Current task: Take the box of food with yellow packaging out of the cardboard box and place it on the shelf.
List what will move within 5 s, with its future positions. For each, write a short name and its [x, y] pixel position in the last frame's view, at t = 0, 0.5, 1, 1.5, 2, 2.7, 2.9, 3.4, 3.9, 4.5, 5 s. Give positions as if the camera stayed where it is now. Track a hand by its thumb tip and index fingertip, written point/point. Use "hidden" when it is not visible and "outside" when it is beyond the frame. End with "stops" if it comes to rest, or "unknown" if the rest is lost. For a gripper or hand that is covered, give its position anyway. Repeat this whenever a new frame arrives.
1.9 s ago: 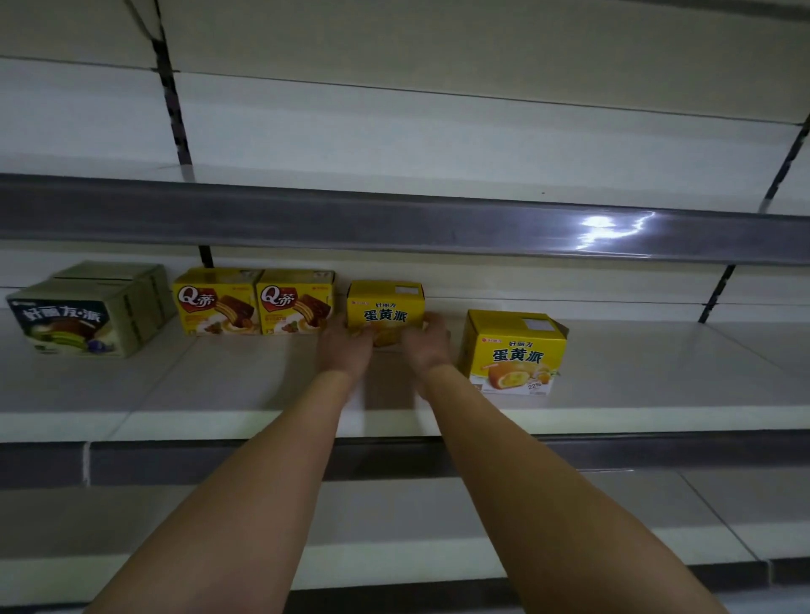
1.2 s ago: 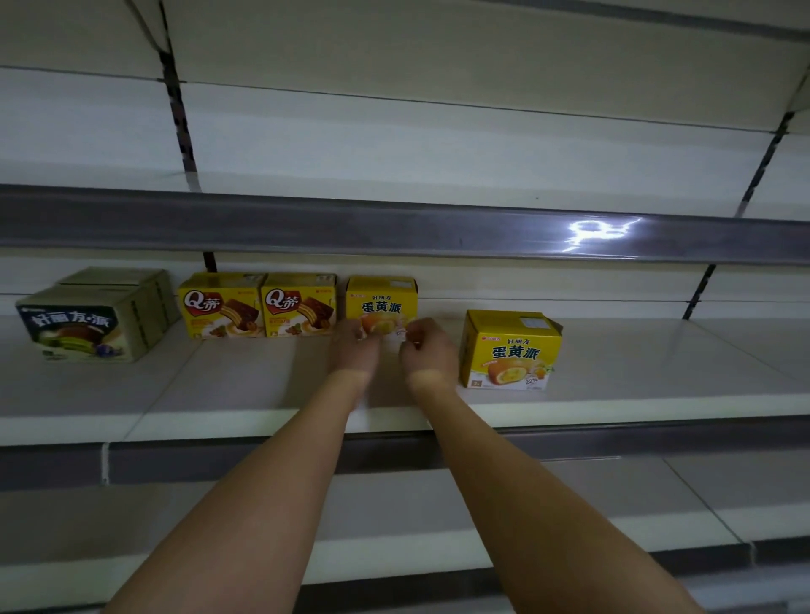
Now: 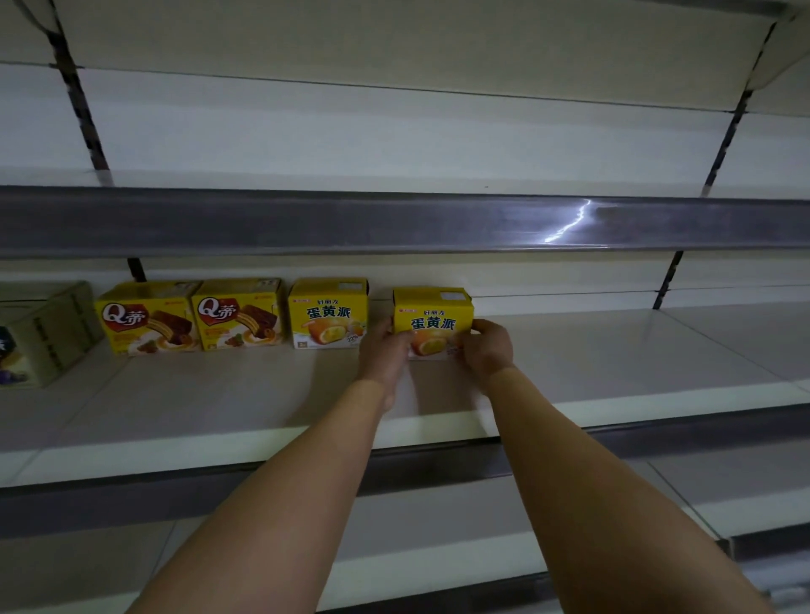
yellow egg-yolk pie box: [432, 322] [416, 303] stops
left hand: [411, 338]/[420, 326] [409, 324]/[408, 312] [373, 335]/[361, 319] [379, 350]/[375, 339] [446, 378]/[452, 363] unknown
right hand: [455, 339]/[453, 328] [423, 334]/[426, 317] [410, 332]/[404, 325] [454, 350]/[463, 333] [563, 429]/[588, 406] unknown

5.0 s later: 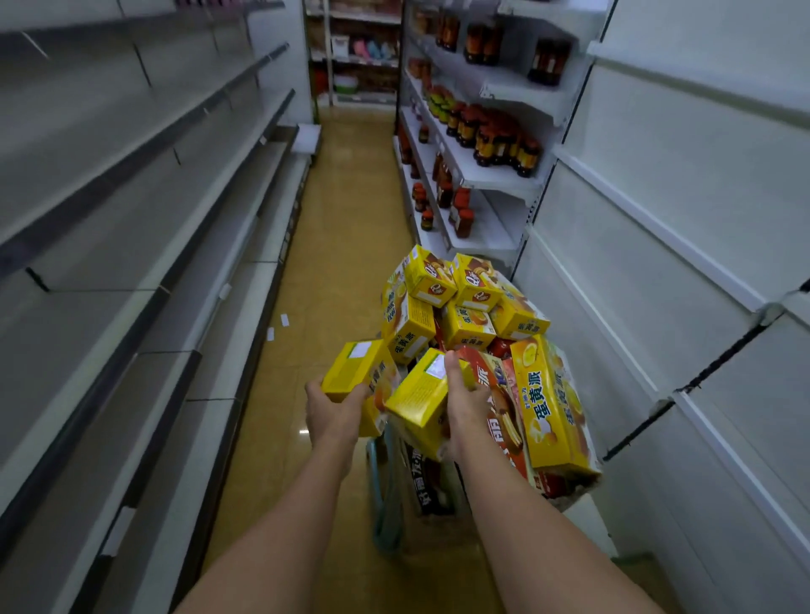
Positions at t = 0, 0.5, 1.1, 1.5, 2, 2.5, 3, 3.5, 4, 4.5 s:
yellow egg-yolk pie box: [361, 384] [174, 393] outside outside outside outside outside outside outside outside
yellow egg-yolk pie box: [429, 401] [255, 390] outside outside outside outside outside outside outside outside
left hand: [363, 385]/[332, 376] [183, 384]/[151, 401] outside outside outside outside outside outside outside outside
right hand: [447, 345]/[465, 385] [284, 346]/[246, 382] outside outside outside outside outside outside outside outside

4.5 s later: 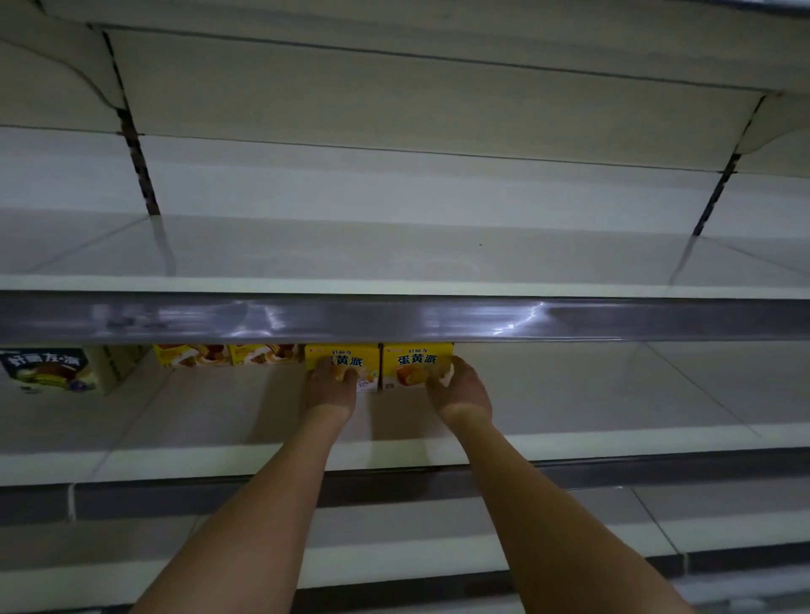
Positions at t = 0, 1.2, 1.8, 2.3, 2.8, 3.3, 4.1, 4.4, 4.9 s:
left hand: [348, 367]/[335, 362] outside unknown
right hand: [431, 374]/[446, 358] outside unknown

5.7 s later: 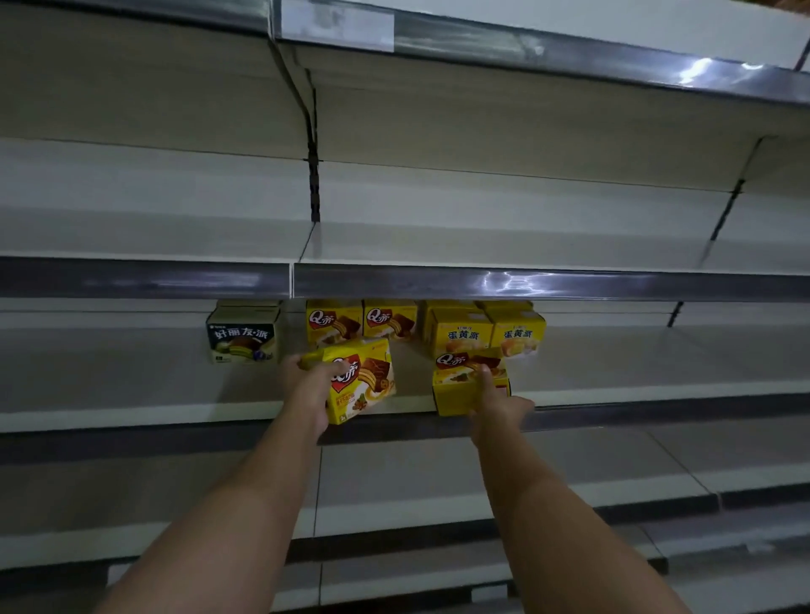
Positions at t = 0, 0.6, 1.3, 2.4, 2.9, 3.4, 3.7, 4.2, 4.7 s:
yellow Q chocolate cake box: [356, 379] [345, 372] [330, 347] [331, 334] [333, 324] stops
yellow Q chocolate cake box: [391, 319] [391, 319] [391, 319] [391, 319] [389, 318] [389, 317] [390, 317] [397, 323] [391, 337]
left hand: [353, 367]/[321, 354] [340, 367]/[318, 337] [316, 355]/[305, 347] [360, 359]/[367, 347] [391, 328]/[381, 329] [392, 330]/[362, 321] [392, 326]/[363, 323] [397, 333]/[372, 332] [392, 344]/[368, 340]
right hand: [478, 364]/[507, 395] [362, 363]/[373, 363] [348, 344]/[352, 345] [401, 338]/[404, 338] [411, 337]/[405, 332] [402, 339]/[412, 327] [400, 336]/[407, 316] [403, 331]/[406, 329] [423, 320]/[429, 334]

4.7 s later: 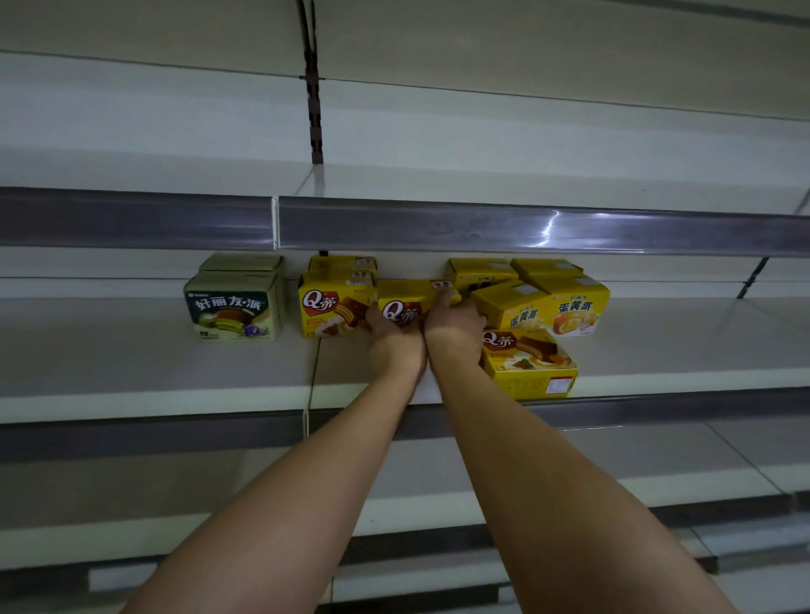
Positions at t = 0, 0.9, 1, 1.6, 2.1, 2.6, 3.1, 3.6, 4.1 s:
yellow egg-yolk pie box: [516, 308] [516, 308] [516, 308] [516, 308] [516, 308] [516, 308] [516, 308] [513, 312] [471, 314]
yellow Q chocolate cake box: [528, 363] [528, 363] [528, 363] [493, 358] [360, 356] [335, 349] [325, 351] stops
yellow Q chocolate cake box: [413, 308] [335, 320] [333, 321] [335, 304] stops
left hand: [414, 316]/[383, 311] [315, 331]/[279, 325] [330, 335]/[305, 331] [474, 340]/[461, 354] [345, 384]/[309, 329] [324, 368]/[288, 326] [446, 329]/[440, 312] [498, 337]/[452, 285] [465, 323]/[420, 298]
right hand: [455, 286]/[461, 304] [383, 306]/[389, 310] [416, 300]/[415, 300] [542, 350]/[535, 373] [391, 374]/[405, 356] [372, 366]/[377, 356] [518, 341]/[529, 327] [540, 334]/[530, 329] [483, 330]/[488, 328]

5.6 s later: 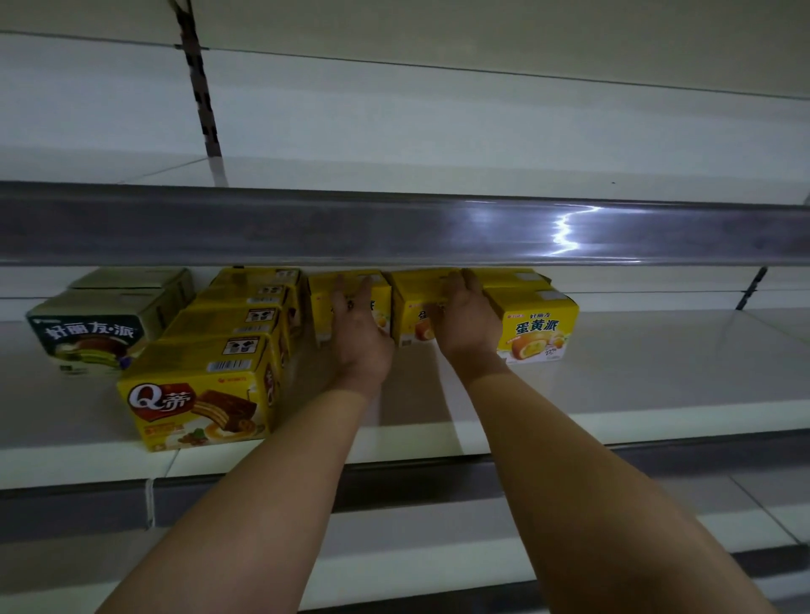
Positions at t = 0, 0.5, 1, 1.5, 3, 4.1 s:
yellow egg-yolk pie box: [425, 304] [433, 308] [397, 338] [395, 351] [399, 336] [369, 323]
yellow egg-yolk pie box: [349, 305] [343, 308] [343, 308] [335, 296] [383, 288] [364, 284]
left hand: [374, 334]/[366, 279] [441, 332]/[403, 298] [370, 334]/[347, 335] [346, 282]/[338, 277] [405, 354]/[377, 318] [378, 354]/[342, 312]
right hand: [433, 302]/[449, 278] [450, 314]/[480, 273] [394, 335]/[435, 304] [399, 358]/[425, 304] [408, 351]/[442, 297] [447, 324]/[450, 294]

